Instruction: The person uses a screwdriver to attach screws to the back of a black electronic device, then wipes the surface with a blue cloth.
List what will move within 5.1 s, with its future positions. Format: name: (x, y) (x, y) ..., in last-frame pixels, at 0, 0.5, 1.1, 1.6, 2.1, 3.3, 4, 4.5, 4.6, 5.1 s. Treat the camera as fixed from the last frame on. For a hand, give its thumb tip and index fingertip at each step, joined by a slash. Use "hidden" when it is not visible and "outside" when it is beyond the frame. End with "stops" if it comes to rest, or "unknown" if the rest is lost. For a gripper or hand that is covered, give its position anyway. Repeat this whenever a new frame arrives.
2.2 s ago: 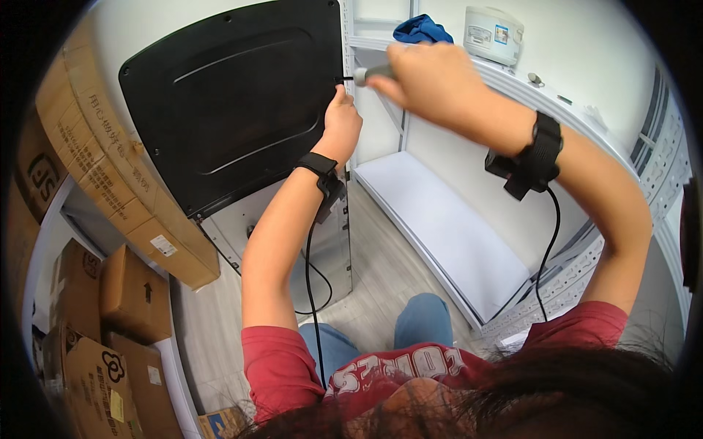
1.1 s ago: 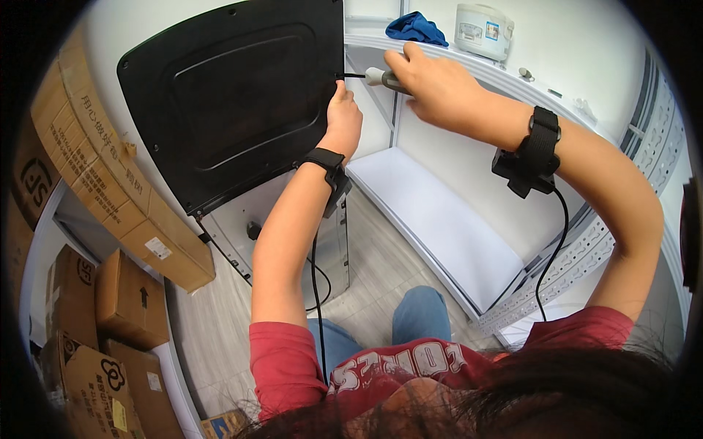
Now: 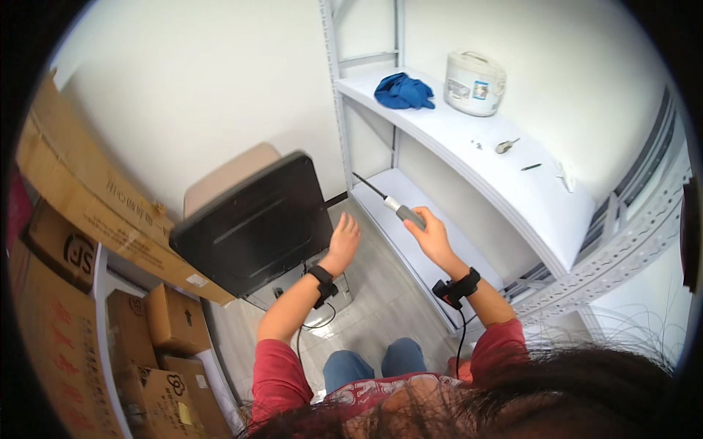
gray and white screwdriver with black shaft: (394, 205) (490, 190) (496, 178) (498, 172) (497, 173) (506, 172) (498, 151) (487, 153) (481, 153) (435, 160)
small metal screw: hidden hidden hidden hidden hidden hidden (466, 127) (455, 123) (446, 124) (388, 136)
left hand: (352, 238)/(352, 226) (446, 193)/(443, 190) (457, 161)/(455, 152) (465, 159)/(461, 152) (466, 152)/(465, 150) (472, 145)/(471, 144) (464, 125)/(466, 124) (447, 128)/(450, 127) (439, 131)/(442, 130) (383, 146)/(386, 142)
right hand: (405, 220)/(411, 212) (486, 212)/(498, 202) (496, 195)/(504, 189) (498, 186)/(505, 182) (498, 187)/(504, 182) (507, 186)/(514, 181) (503, 170)/(508, 160) (494, 173)/(497, 160) (490, 173)/(492, 159) (451, 182)/(451, 161)

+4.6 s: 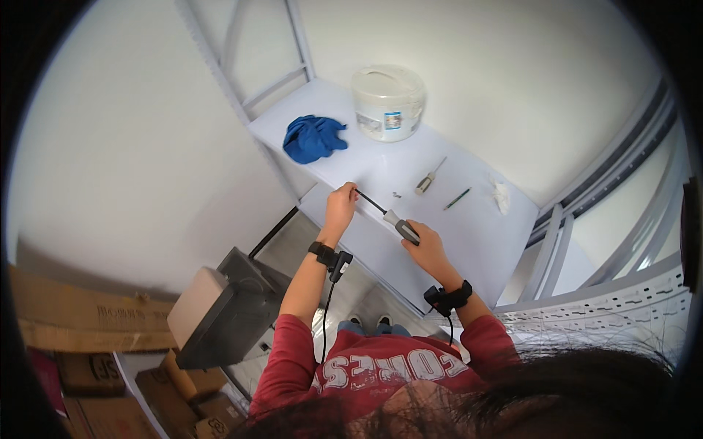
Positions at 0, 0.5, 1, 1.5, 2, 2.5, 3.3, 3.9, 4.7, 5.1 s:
gray and white screwdriver with black shaft: (393, 219) (341, 260) (294, 348) (288, 342) (293, 313) (280, 313) (255, 311) stops
small metal screw: (356, 189) (297, 236) (259, 327) (244, 316) (250, 293) (240, 289) hidden hidden hidden hidden
left hand: (353, 190)/(355, 187) (299, 236)/(301, 229) (262, 320)/(260, 314) (255, 319)/(243, 306) (245, 299)/(231, 288) (233, 282)/(230, 271) (236, 279)/(229, 270) (238, 279)/(229, 270) stops
right hand: (403, 240)/(407, 222) (358, 279)/(356, 258) (309, 366)/(311, 349) (303, 360)/(305, 341) (308, 332)/(308, 313) (293, 331)/(294, 312) (271, 329)/(267, 314) (260, 330)/(267, 312) (269, 322)/(277, 311) (273, 322)/(272, 312)

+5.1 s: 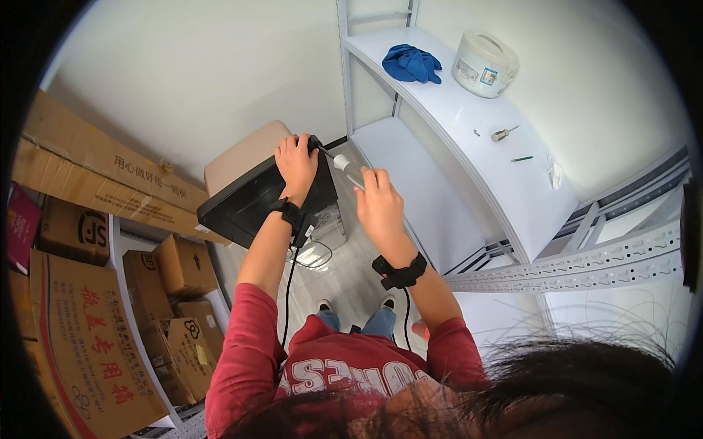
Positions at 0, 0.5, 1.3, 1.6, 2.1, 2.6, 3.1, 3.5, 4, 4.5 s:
gray and white screwdriver with black shaft: (345, 166) (336, 174) (343, 176) (338, 172) (336, 171) (338, 175) (344, 173) (340, 178) (338, 180) (348, 179)
left hand: (313, 149)/(307, 136) (312, 150)/(307, 136) (316, 151)/(310, 137) (316, 150)/(311, 136) (316, 151)/(310, 138) (317, 152)/(311, 139) (318, 152)/(312, 139) (318, 152)/(310, 137) (321, 153)/(310, 141) (330, 153)/(311, 141)
right hand: (356, 186)/(364, 171) (347, 208)/(355, 191) (356, 204)/(365, 191) (340, 194)/(357, 178) (348, 194)/(357, 184) (348, 203)/(361, 187) (353, 191)/(368, 179) (354, 200)/(356, 182) (336, 197)/(355, 198) (354, 208)/(370, 189)

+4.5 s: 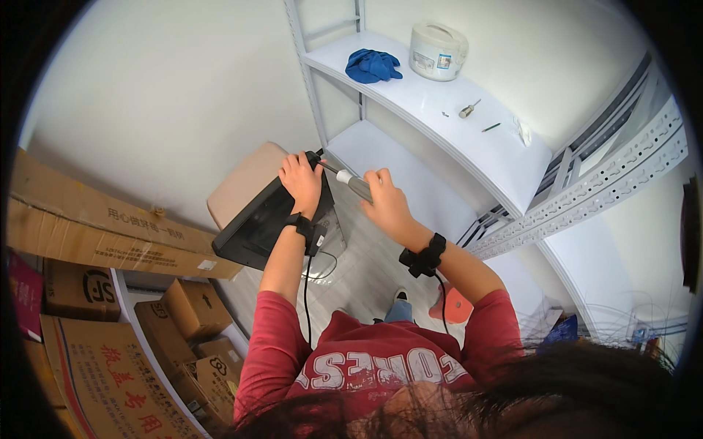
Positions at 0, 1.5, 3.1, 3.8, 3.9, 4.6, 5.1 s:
left hand: (322, 160)/(303, 154) (309, 161)/(296, 148) (308, 158)/(297, 148) (309, 158)/(297, 148) (310, 158)/(297, 148) (305, 152)/(306, 149) (302, 146)/(306, 148)

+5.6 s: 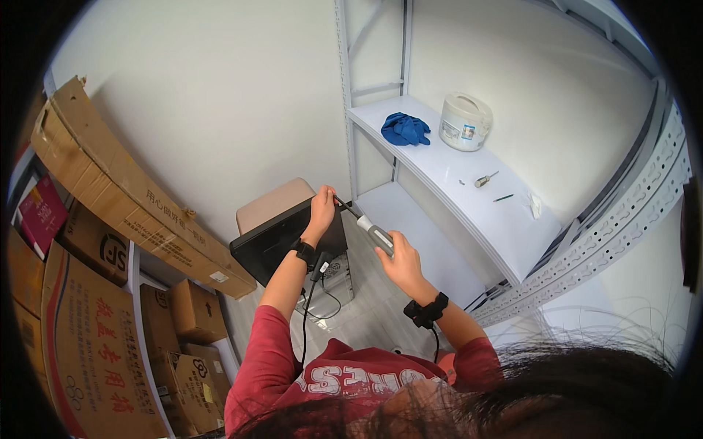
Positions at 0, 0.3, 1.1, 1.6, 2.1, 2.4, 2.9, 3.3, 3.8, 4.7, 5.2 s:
gray and white screwdriver with black shaft: (367, 225) (368, 225) (368, 227) (366, 229) (357, 223) (352, 221) (349, 214) (346, 217) (347, 214) (345, 216) (353, 213)
left hand: (329, 188)/(333, 193) (331, 189)/(335, 194) (337, 196)/(339, 198) (326, 201)/(326, 189) (324, 198)/(326, 190) (324, 196)/(325, 189) (324, 196)/(325, 188) (324, 196)/(325, 190) (325, 197)/(327, 191) (341, 201)/(334, 186) (340, 203)/(326, 188)
right hand: (377, 249)/(389, 235) (379, 249)/(392, 234) (376, 246)/(388, 235) (373, 245)/(384, 233) (360, 238)/(371, 229) (356, 234)/(366, 224) (354, 228)/(363, 218) (352, 236)/(357, 215) (349, 233)/(360, 220) (348, 235)/(359, 226) (359, 232)/(372, 218)

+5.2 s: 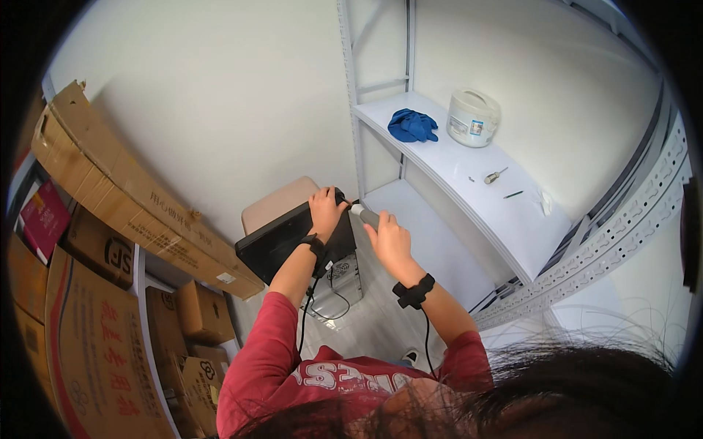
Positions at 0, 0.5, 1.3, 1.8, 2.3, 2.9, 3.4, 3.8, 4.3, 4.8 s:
right hand: (367, 231)/(380, 216) (372, 231)/(382, 218) (366, 225)/(381, 215) (363, 228)/(373, 217) (368, 228)/(367, 217) (351, 226)/(365, 218) (362, 225)/(376, 214) (366, 226)/(366, 215) (358, 222)/(376, 222) (371, 230)/(384, 227)

